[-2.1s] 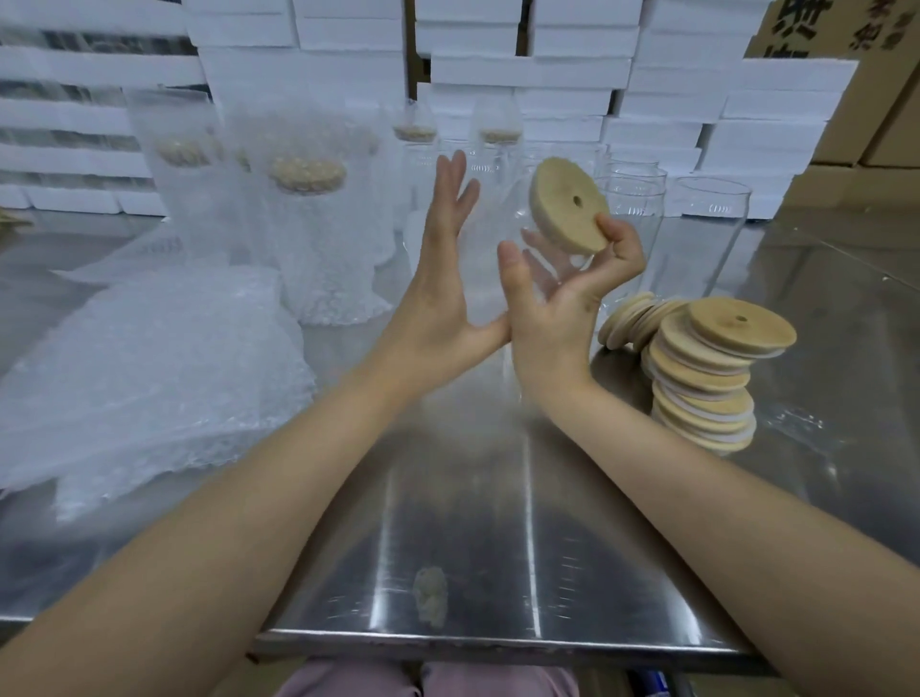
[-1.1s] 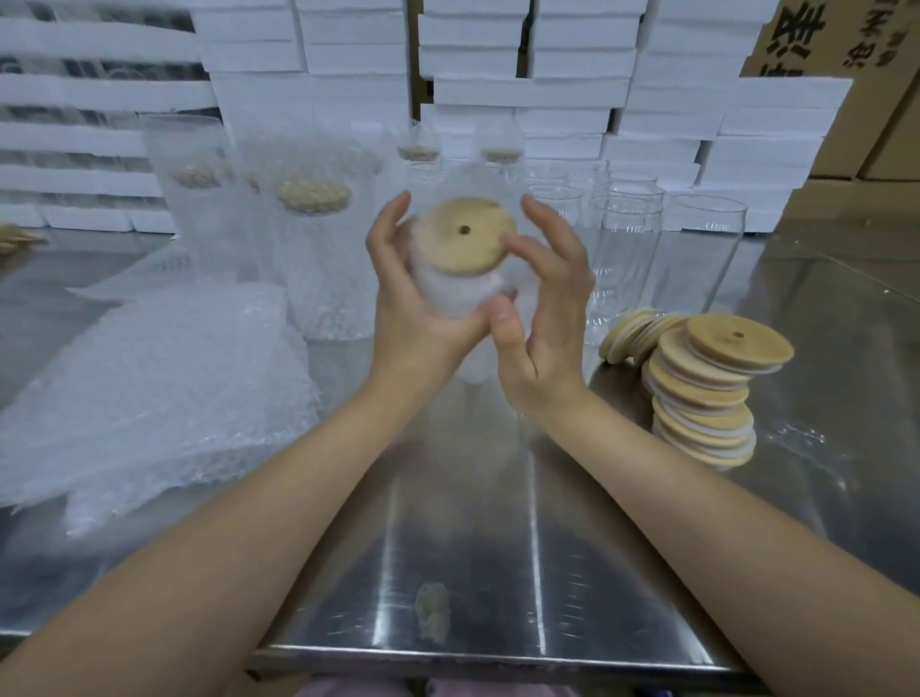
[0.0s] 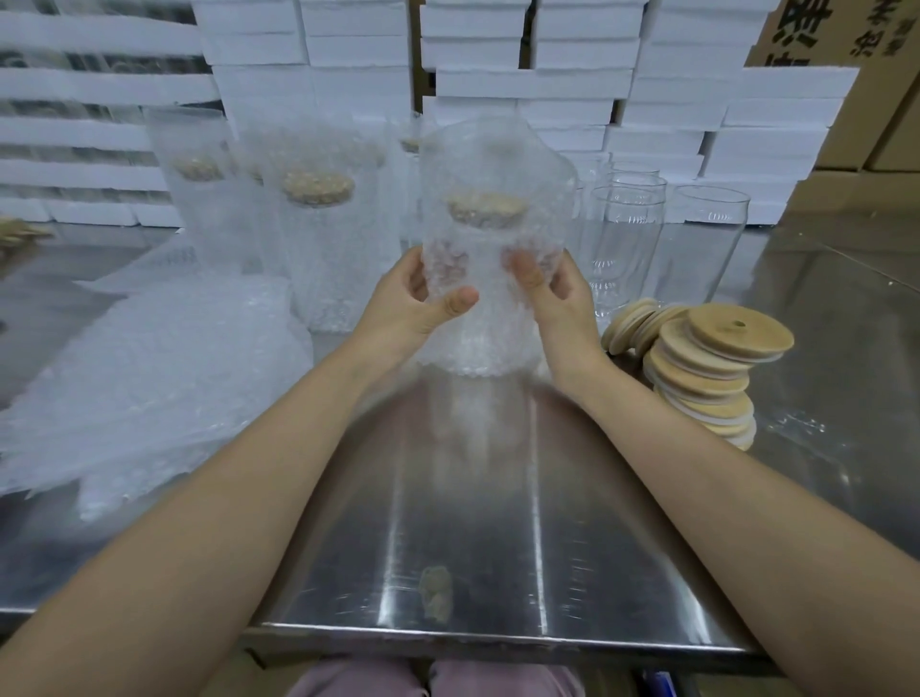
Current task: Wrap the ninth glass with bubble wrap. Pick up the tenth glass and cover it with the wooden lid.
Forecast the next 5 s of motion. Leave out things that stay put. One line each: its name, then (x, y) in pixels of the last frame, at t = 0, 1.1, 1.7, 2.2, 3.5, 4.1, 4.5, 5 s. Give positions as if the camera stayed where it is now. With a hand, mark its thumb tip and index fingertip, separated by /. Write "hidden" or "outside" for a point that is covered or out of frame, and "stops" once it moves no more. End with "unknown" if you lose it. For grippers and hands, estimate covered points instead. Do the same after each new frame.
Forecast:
clear glass with wooden lid: (484, 280) (471, 282) (473, 283) (466, 284) (480, 261) (415, 232) (388, 218) (384, 224)
bubble wrap bag: (489, 251) (472, 259) (472, 257) (470, 262) (476, 232) (415, 210) (389, 201) (388, 213)
left hand: (489, 289)/(459, 249) (415, 322)/(421, 331) (478, 261)/(451, 232) (473, 246)/(447, 233) (424, 246)/(441, 243) (403, 266)/(374, 237) (410, 277)/(390, 244) (447, 282)/(430, 249)
right hand: (503, 249)/(514, 251) (487, 257)/(490, 245) (529, 302)/(509, 285) (518, 248)/(515, 248) (431, 323)/(495, 272) (388, 260)/(429, 243) (409, 231)/(393, 260) (430, 190)/(418, 143)

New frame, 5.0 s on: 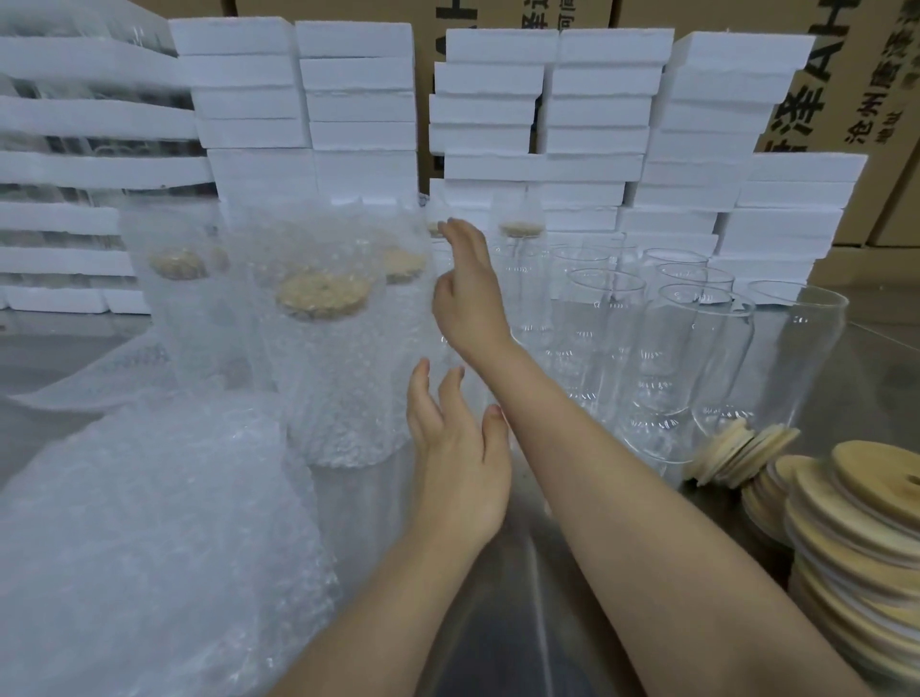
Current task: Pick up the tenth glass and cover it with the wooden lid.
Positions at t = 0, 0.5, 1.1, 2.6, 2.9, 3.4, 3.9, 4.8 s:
clear drinking glass: hidden hidden (611, 428) (545, 373) (547, 379) (520, 369) (513, 371) (493, 375)
left hand: (488, 399)/(462, 355) (506, 428)/(485, 371) (592, 409)/(593, 388) (485, 391)/(533, 393) (518, 382)/(506, 370) (462, 364)/(510, 378) (558, 429)/(465, 365) (552, 411)/(453, 375)
right hand: (455, 282)/(441, 232) (457, 272)/(437, 228) (604, 297)/(614, 286) (593, 378)/(561, 359) (578, 405)/(567, 352) (561, 409)/(540, 388) (527, 443)/(555, 355) (630, 476)/(641, 440)

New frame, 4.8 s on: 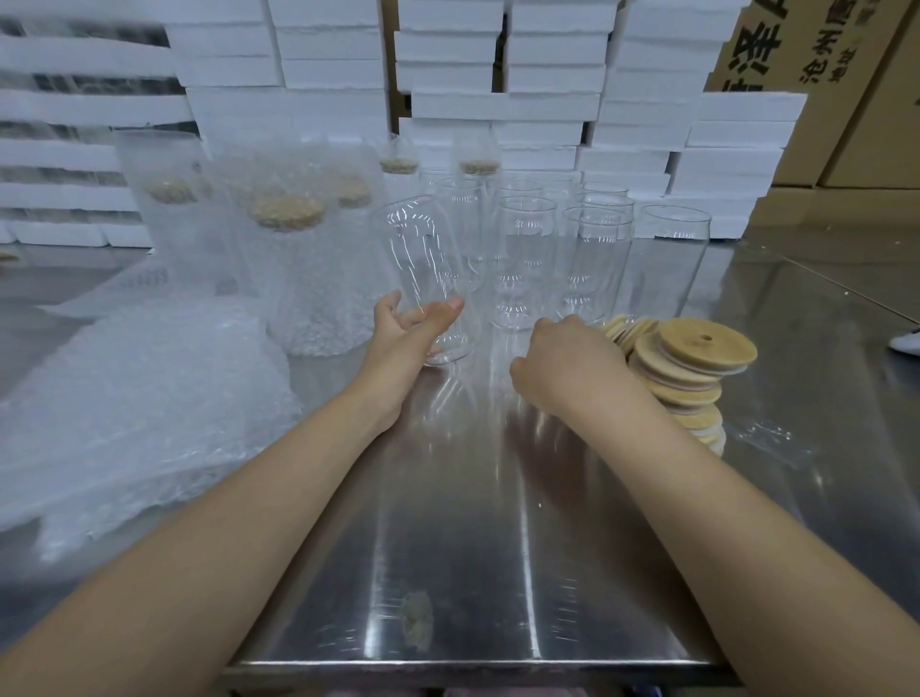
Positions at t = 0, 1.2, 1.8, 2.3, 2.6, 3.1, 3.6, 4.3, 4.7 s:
clear drinking glass: (425, 279) (411, 280) (410, 279) (422, 284) (417, 277) (442, 284) (492, 305) (483, 317) (465, 304)
round wooden lid: (609, 332) (543, 415) (470, 346) (476, 348) (519, 294) (517, 290) (548, 211) (480, 240) (465, 229)
left hand: (462, 300)/(401, 285) (451, 298)/(384, 283) (453, 295)/(386, 285) (454, 290)/(431, 304) (450, 292)/(416, 290) (474, 311)/(430, 286) (515, 358)/(480, 289) (512, 366)/(479, 311) (429, 335)/(417, 313)
right hand: (529, 356)/(546, 333) (467, 408)/(474, 347) (468, 385)/(497, 368) (452, 366)/(483, 354) (484, 322)/(522, 271) (550, 268)/(523, 282) (547, 211)/(544, 207) (474, 265)/(479, 239) (441, 321)/(504, 225)

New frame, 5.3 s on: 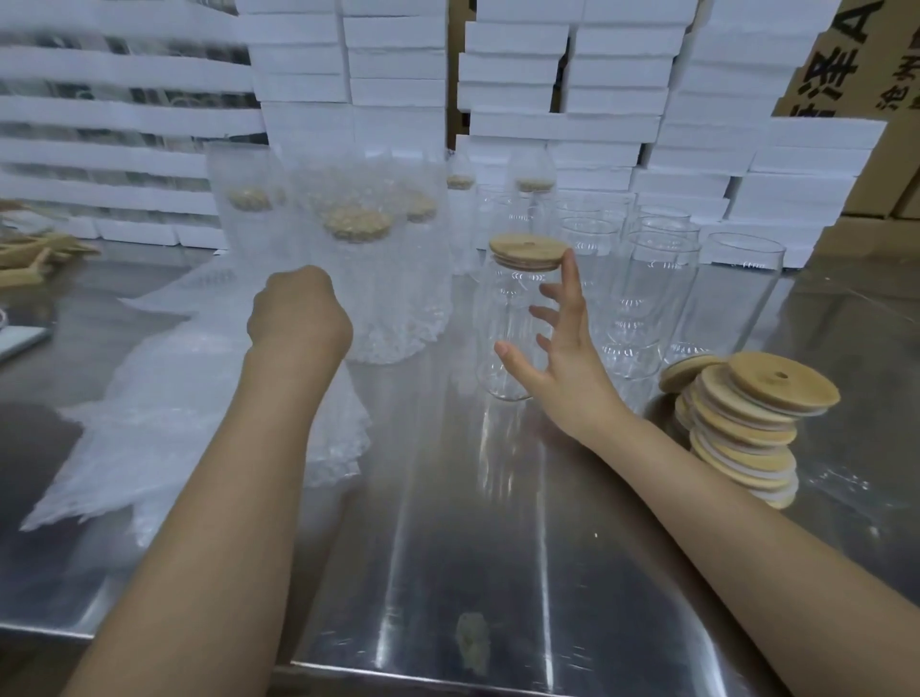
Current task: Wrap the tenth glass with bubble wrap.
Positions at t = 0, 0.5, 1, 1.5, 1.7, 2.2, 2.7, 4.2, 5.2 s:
clear drinking glass: (517, 325) (524, 323) (531, 312) (532, 319) (543, 320) (594, 281) (583, 289) (581, 288) (582, 297)
round wooden lid: (528, 250) (533, 249) (536, 249) (540, 249) (552, 248) (665, 224) (643, 225) (654, 255) (643, 244)
bubble wrap bag: (237, 366) (384, 384) (471, 449) (484, 411) (485, 440) (454, 381) (409, 372) (471, 383) (469, 396)
left hand: (309, 325)/(311, 315) (462, 363)/(432, 352) (499, 429)/(530, 437) (493, 289)/(492, 285) (549, 439)/(482, 413) (447, 332)/(447, 351) (475, 363)/(459, 351) (502, 299)/(491, 336) (489, 326)/(451, 364)
right hand: (493, 337)/(577, 249) (495, 337)/(569, 245) (499, 338)/(574, 245) (496, 337)/(588, 247) (505, 334)/(594, 246) (554, 300)/(700, 250) (544, 303)/(681, 244) (562, 300)/(659, 265) (546, 304)/(659, 247)

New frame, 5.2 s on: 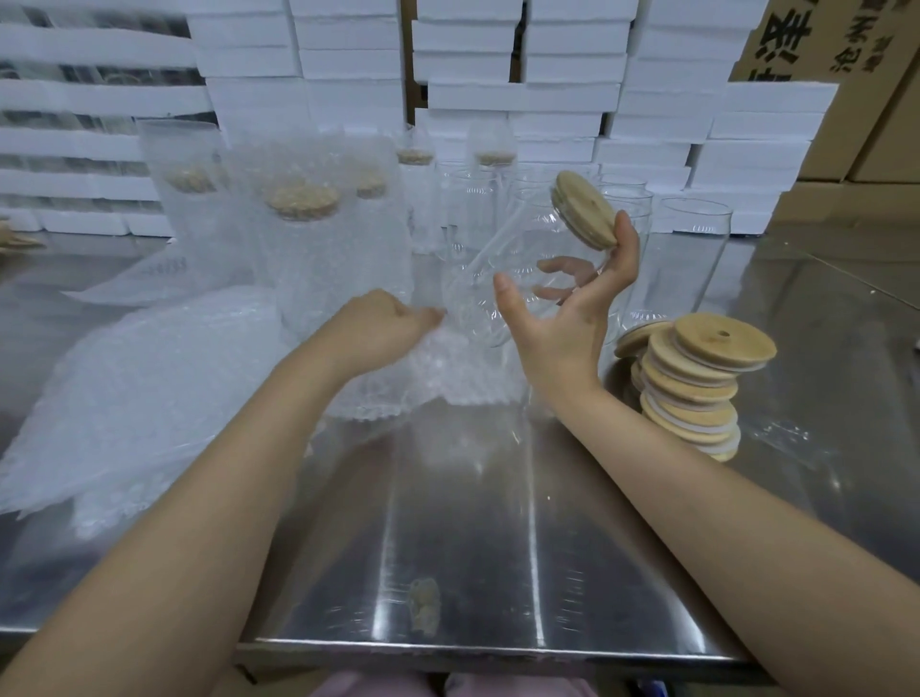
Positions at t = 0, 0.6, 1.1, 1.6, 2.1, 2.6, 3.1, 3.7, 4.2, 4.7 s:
clear drinking glass: (529, 266) (531, 253) (511, 274) (541, 256) (521, 262) (519, 255) (498, 259) (521, 254) (520, 256) (530, 245)
round wooden lid: (585, 208) (624, 205) (577, 209) (630, 201) (605, 196) (594, 206) (575, 224) (599, 214) (595, 216) (610, 216)
bubble wrap bag: (424, 371) (392, 372) (407, 352) (428, 353) (427, 376) (416, 354) (414, 359) (429, 354) (433, 358) (443, 366)
left hand: (445, 301)/(409, 341) (424, 320)/(403, 349) (405, 287)/(417, 290) (474, 356)/(475, 246) (500, 372)/(455, 257) (509, 341)/(451, 203) (490, 317)/(434, 212) (457, 279)/(441, 250) (440, 267)/(430, 256) (447, 255)/(445, 283)
right hand: (495, 274)/(602, 211) (521, 255)/(642, 220) (488, 274)/(598, 213) (528, 246)/(653, 212) (502, 257)/(626, 207) (486, 259)/(599, 223) (468, 268)/(573, 237) (490, 259)/(595, 232) (482, 266)/(587, 235) (490, 260)/(599, 236)

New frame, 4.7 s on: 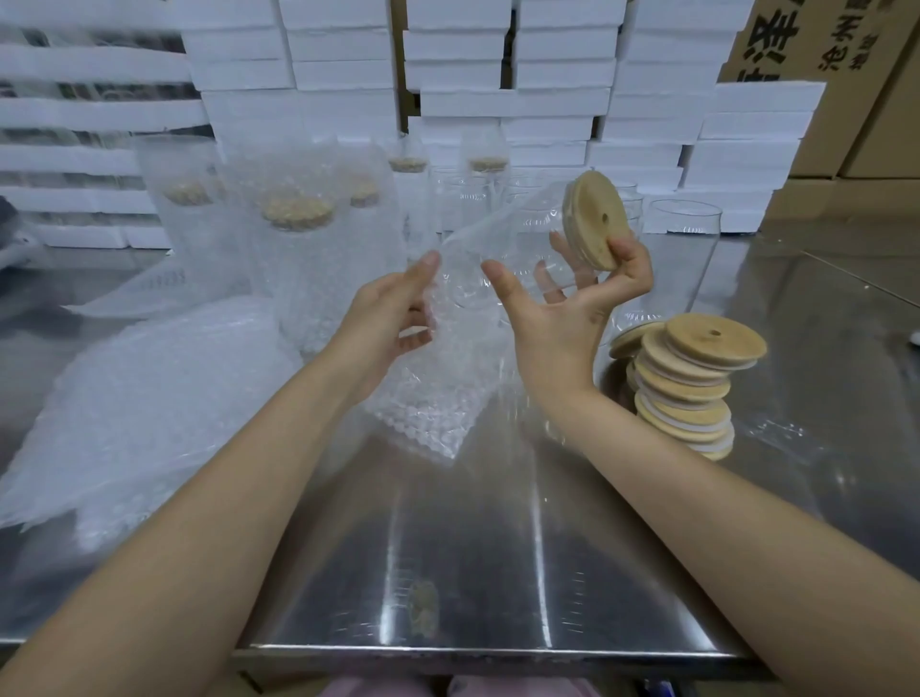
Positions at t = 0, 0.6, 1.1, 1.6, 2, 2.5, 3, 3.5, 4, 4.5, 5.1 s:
clear drinking glass: (520, 250) (518, 240) (506, 279) (533, 250) (535, 255) (544, 253) (549, 251) (488, 266) (490, 284) (498, 259) (486, 266)
round wooden lid: (598, 220) (609, 215) (560, 217) (606, 217) (619, 220) (626, 217) (634, 216) (566, 235) (554, 229) (586, 225) (556, 242)
bubble wrap bag: (438, 371) (443, 377) (426, 364) (439, 379) (440, 390) (415, 372) (409, 367) (426, 392) (421, 371) (406, 358) (421, 322)
left hand: (440, 262)/(439, 289) (441, 310)/(442, 319) (393, 301)/(388, 297) (460, 352)/(466, 327) (503, 365)/(464, 319) (444, 348)/(457, 273) (406, 312)/(368, 293) (427, 308)/(430, 334) (424, 269)/(428, 283) (464, 333)/(423, 225) (493, 332)/(419, 197)
right hand: (482, 266)/(588, 240) (495, 256)/(603, 233) (479, 284)/(571, 227) (506, 261)/(602, 231) (517, 250)/(625, 229) (520, 247)/(632, 224) (529, 243)/(642, 223) (456, 284)/(561, 250) (462, 292)/(552, 238) (485, 255)/(590, 233) (478, 266)/(563, 250)

